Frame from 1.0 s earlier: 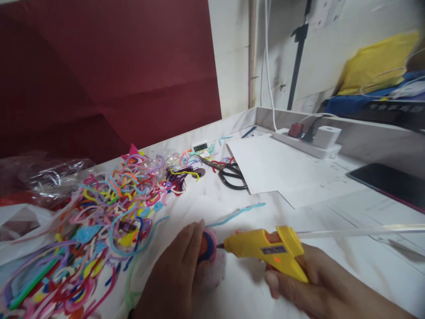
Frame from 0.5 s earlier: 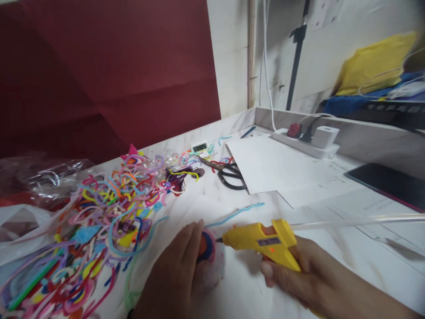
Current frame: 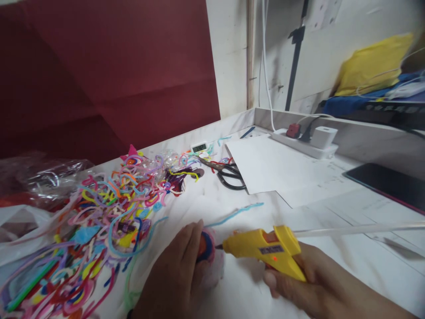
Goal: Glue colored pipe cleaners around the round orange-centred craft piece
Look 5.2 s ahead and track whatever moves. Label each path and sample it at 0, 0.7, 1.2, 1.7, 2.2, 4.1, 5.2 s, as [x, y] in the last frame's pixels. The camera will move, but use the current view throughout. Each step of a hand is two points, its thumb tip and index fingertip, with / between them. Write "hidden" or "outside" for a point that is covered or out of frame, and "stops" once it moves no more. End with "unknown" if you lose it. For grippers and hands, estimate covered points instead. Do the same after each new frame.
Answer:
yellow hot glue gun: [261, 233] [252, 224] [271, 245] [290, 244] [306, 244] stops
light blue pipe cleaner: [236, 212] [236, 212] [236, 212] [236, 212] [213, 226] [211, 285] [203, 275]
left hand: [204, 262]/[202, 225] [203, 261]/[202, 224] [203, 260]/[202, 223] [200, 258]/[202, 224] [199, 259]/[200, 226] [202, 257]/[208, 233] [207, 282]/[209, 233]

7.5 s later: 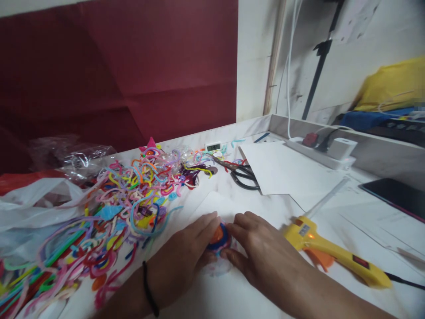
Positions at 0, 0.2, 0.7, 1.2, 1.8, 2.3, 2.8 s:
round orange-centred craft piece: [218, 243] [219, 243] [218, 239] [220, 234] [219, 236] stops
left hand: [210, 252]/[223, 222] [212, 251]/[223, 221] [210, 243]/[219, 217] [220, 240]/[215, 215] [218, 248]/[216, 219] [211, 247]/[216, 220] [205, 241]/[215, 220]
right hand: [226, 249]/[226, 245] [227, 250]/[227, 243] [241, 264]/[238, 252] [236, 239]/[228, 232] [226, 233]/[217, 233] [225, 235]/[216, 232] [225, 237]/[216, 230]

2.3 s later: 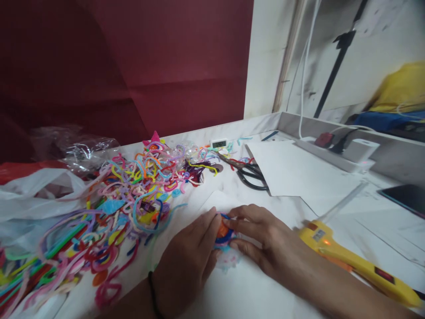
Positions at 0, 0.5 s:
left hand: [218, 249]/[223, 220] [211, 242]/[222, 220]

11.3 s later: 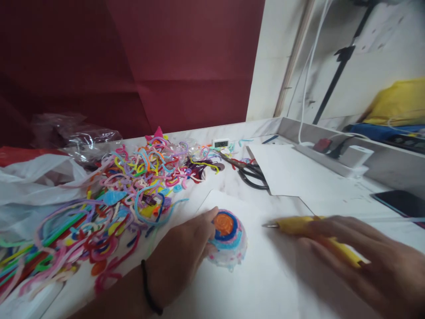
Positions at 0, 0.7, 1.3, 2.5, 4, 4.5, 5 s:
round orange-centred craft piece: [226, 236] [224, 235] [222, 234] [222, 236] [228, 243] [227, 243] [224, 245]
left hand: [205, 244]/[222, 215] [210, 242]/[221, 215] [213, 235]/[218, 219] [214, 239]/[216, 214] [217, 248]/[220, 224] [215, 249]/[216, 223] [219, 251]/[220, 226]

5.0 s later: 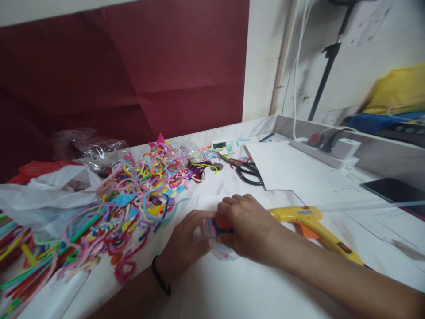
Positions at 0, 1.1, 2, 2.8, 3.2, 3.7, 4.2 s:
round orange-centred craft piece: [220, 234] [229, 229] [223, 228] [226, 229] stops
left hand: [216, 239]/[217, 218] [217, 228]/[228, 212] [215, 234]/[220, 214] [219, 235]/[221, 211] stops
right hand: [221, 236]/[223, 227] [256, 260]/[248, 251] [241, 251]/[239, 236] [251, 238]/[239, 232] [249, 229]/[242, 236] [250, 238]/[250, 251] [242, 250]/[247, 262]

